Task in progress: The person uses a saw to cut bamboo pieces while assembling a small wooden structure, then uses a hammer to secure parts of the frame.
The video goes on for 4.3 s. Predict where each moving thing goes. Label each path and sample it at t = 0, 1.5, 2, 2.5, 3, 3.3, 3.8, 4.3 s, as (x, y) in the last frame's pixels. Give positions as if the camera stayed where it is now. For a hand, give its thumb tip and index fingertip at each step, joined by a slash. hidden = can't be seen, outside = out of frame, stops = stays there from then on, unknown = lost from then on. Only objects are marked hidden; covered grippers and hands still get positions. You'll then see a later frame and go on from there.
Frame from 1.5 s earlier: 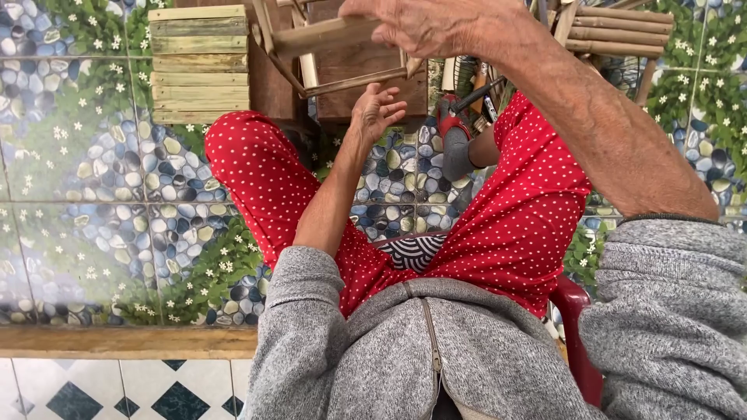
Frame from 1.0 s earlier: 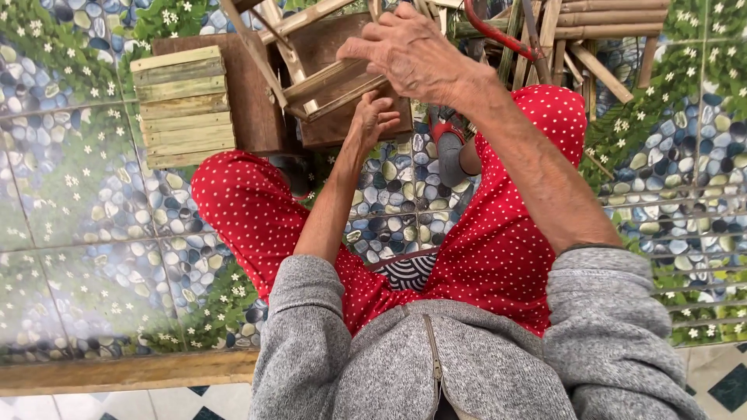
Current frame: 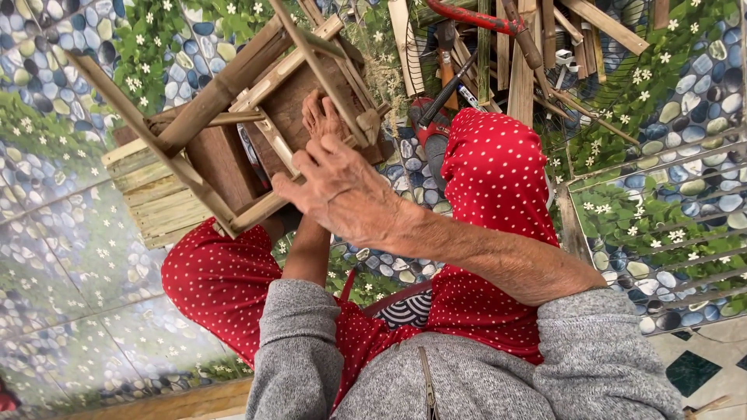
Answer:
bamboo chair frame: (247, 103) (273, 111) (265, 100) (269, 107) (274, 109) (262, 111) (266, 127) (279, 128)
red bow saw: (469, 18) (469, 18) (469, 18) (469, 18) (469, 18) (469, 18) (469, 9) outside
left hand: (339, 142)/(320, 139) (353, 114)/(323, 89) (352, 105)/(315, 78) (350, 101)/(316, 81) (350, 105)/(315, 84) (346, 103)/(311, 85) (347, 102)/(323, 101) (349, 102)/(328, 109)
right hand: (296, 187)/(290, 183) (320, 194)/(299, 184) (327, 172)/(312, 165) (331, 178)/(324, 159) (577, 18)/(574, 11) (544, 59)/(560, 36) (518, 48)/outside (490, 41)/(492, 23)

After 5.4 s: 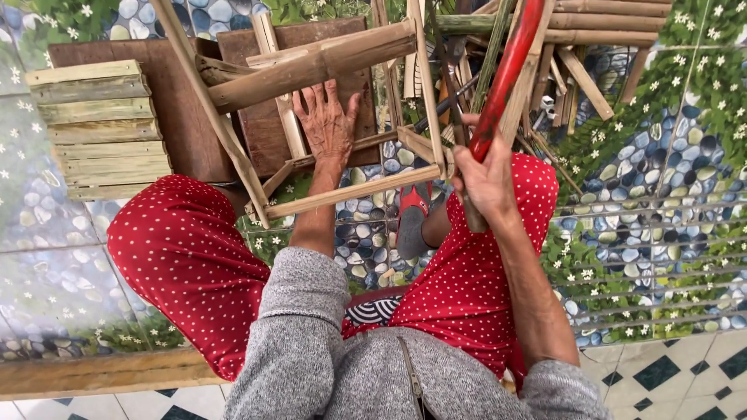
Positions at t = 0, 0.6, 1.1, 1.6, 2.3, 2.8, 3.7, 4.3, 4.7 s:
bamboo chair frame: (309, 84) (289, 94) (276, 95) (280, 96) (279, 99) (285, 99) (292, 100) (293, 97) (291, 94)
red bow saw: (504, 76) (494, 76) (487, 84) (475, 65) (475, 71) (473, 74) (470, 71) (472, 75) (461, 63)
left hand: (355, 96)/(329, 77) (354, 98)/(330, 78) (349, 98)/(325, 78) (353, 95)/(327, 73) (350, 100)/(325, 83) (353, 92)/(325, 71) (356, 88)/(326, 60) (354, 89)/(325, 63) (356, 92)/(331, 84)
right hand: (460, 152)/(465, 121) (442, 189)/(446, 158) (439, 196)/(442, 170) (433, 162)/(435, 135) (423, 170)/(431, 147) (426, 188)/(432, 145) (431, 187)/(430, 147) (421, 188)/(433, 158) (419, 163)/(430, 127)

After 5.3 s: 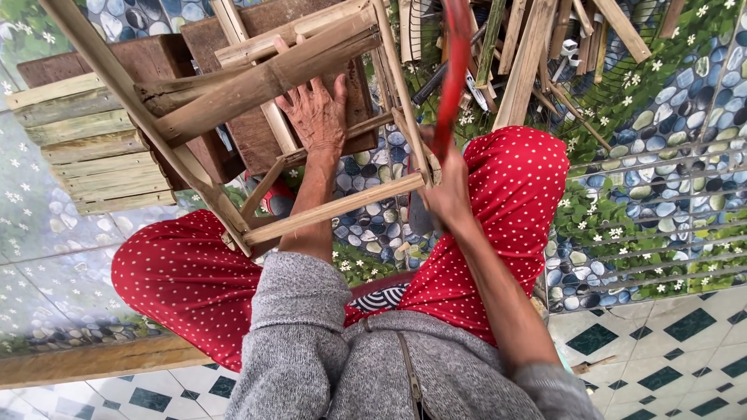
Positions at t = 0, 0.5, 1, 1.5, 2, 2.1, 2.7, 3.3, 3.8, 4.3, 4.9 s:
red bow saw: (455, 64) (436, 68) (452, 70) (461, 82) (446, 69) (439, 51) (452, 87) (438, 53) (436, 60) (427, 63) (454, 93)
left hand: (339, 75)/(316, 78) (338, 74)/(305, 55) (338, 75)/(314, 70) (337, 73)/(305, 46) (330, 75)/(302, 47) (339, 77)/(306, 56) (345, 70)/(312, 69) (338, 77)/(306, 52) (337, 72)/(312, 65) (336, 74)/(314, 73) (336, 74)/(309, 62)
right hand: (428, 189)/(422, 131) (417, 174)/(430, 129) (430, 193)/(421, 139) (423, 195)/(430, 170) (424, 191)/(421, 138) (415, 129)/(414, 107) (416, 199)/(423, 177) (408, 144)/(414, 116) (407, 154)/(423, 123) (409, 166)/(430, 130) (423, 195)/(442, 162)

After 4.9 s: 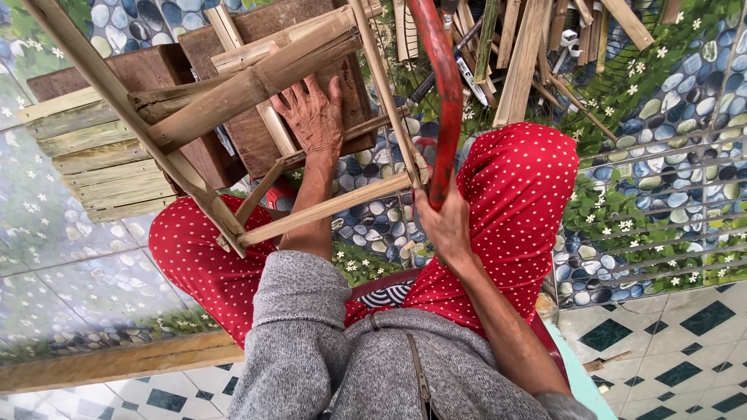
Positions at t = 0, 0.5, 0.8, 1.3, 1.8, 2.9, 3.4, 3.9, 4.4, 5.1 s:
bamboo chair frame: (257, 96) (262, 104) (263, 90) (258, 82) (257, 76) (256, 91) (256, 91) (257, 98) (255, 98) (255, 91)
red bow saw: (448, 91) (442, 85) (433, 87) (412, 70) (441, 72) (419, 68) (425, 57) (446, 74) (443, 87) (427, 60)
left hand: (332, 78)/(305, 67) (335, 85)/(307, 74) (335, 76)/(306, 61) (332, 75)/(299, 58) (333, 70)/(295, 52) (330, 70)/(300, 60) (330, 70)/(305, 68) stops
right hand: (421, 194)/(439, 160) (419, 198)/(419, 167) (403, 175)/(425, 147) (397, 154)/(412, 129) (415, 167)/(424, 147) (411, 158)/(423, 111) (414, 158)/(416, 114) (414, 176)/(418, 147) (416, 178)/(416, 158) (405, 148)/(414, 117)

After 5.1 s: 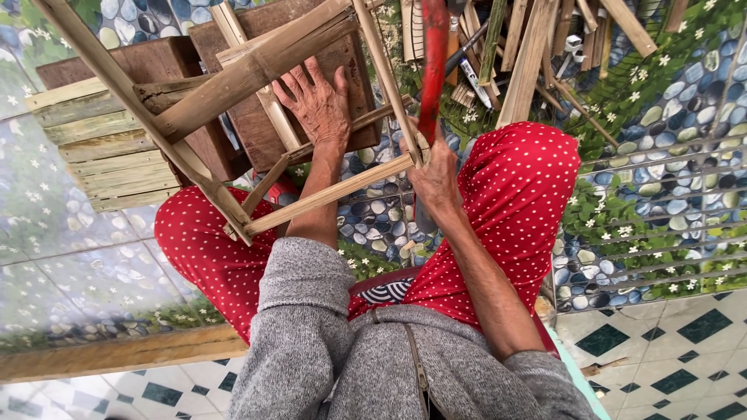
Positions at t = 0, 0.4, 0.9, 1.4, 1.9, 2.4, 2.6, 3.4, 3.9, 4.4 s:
red bow saw: (434, 58) (443, 86) (434, 59) (444, 63) (443, 85) (428, 70) (436, 65) (444, 69) (446, 78) (427, 76)
right hand: (410, 146)/(419, 115) (421, 186)/(436, 157) (419, 156)/(421, 111) (417, 173)/(433, 127) (417, 186)/(429, 163) (408, 163)/(438, 130) (419, 174)/(442, 126) (419, 174)/(440, 128) (419, 176)/(433, 137) (419, 172)/(429, 139)

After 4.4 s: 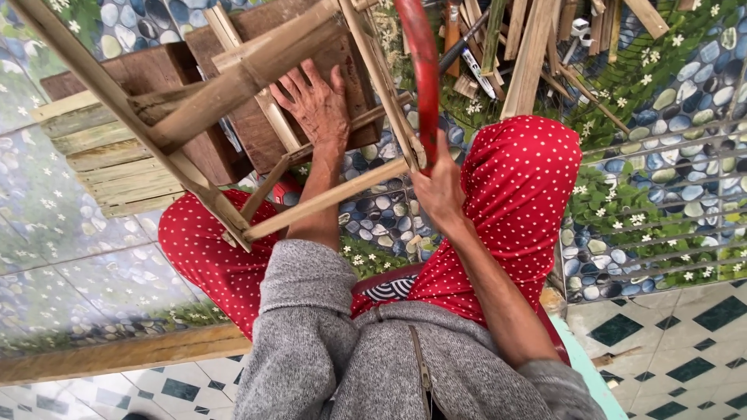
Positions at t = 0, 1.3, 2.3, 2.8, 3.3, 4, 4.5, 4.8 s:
bamboo chair frame: (252, 89) (253, 78) (258, 78) (266, 75) (275, 86) (259, 92) stops
red bow saw: (425, 70) (409, 57) (421, 50) (421, 30) (451, 36) (450, 49) (430, 47) (476, 53)
left hand: (333, 65)/(301, 52) (333, 62)/(313, 36) (338, 57)/(312, 35) (339, 57)/(318, 45) (341, 59)/(319, 47) stops
right hand: (420, 168)/(428, 135) (403, 144)/(413, 106) (401, 132)/(415, 103) (400, 134)/(408, 110) (409, 137)/(445, 110) (407, 138)/(406, 119) (395, 134)/(405, 113) (422, 133)/(421, 120)

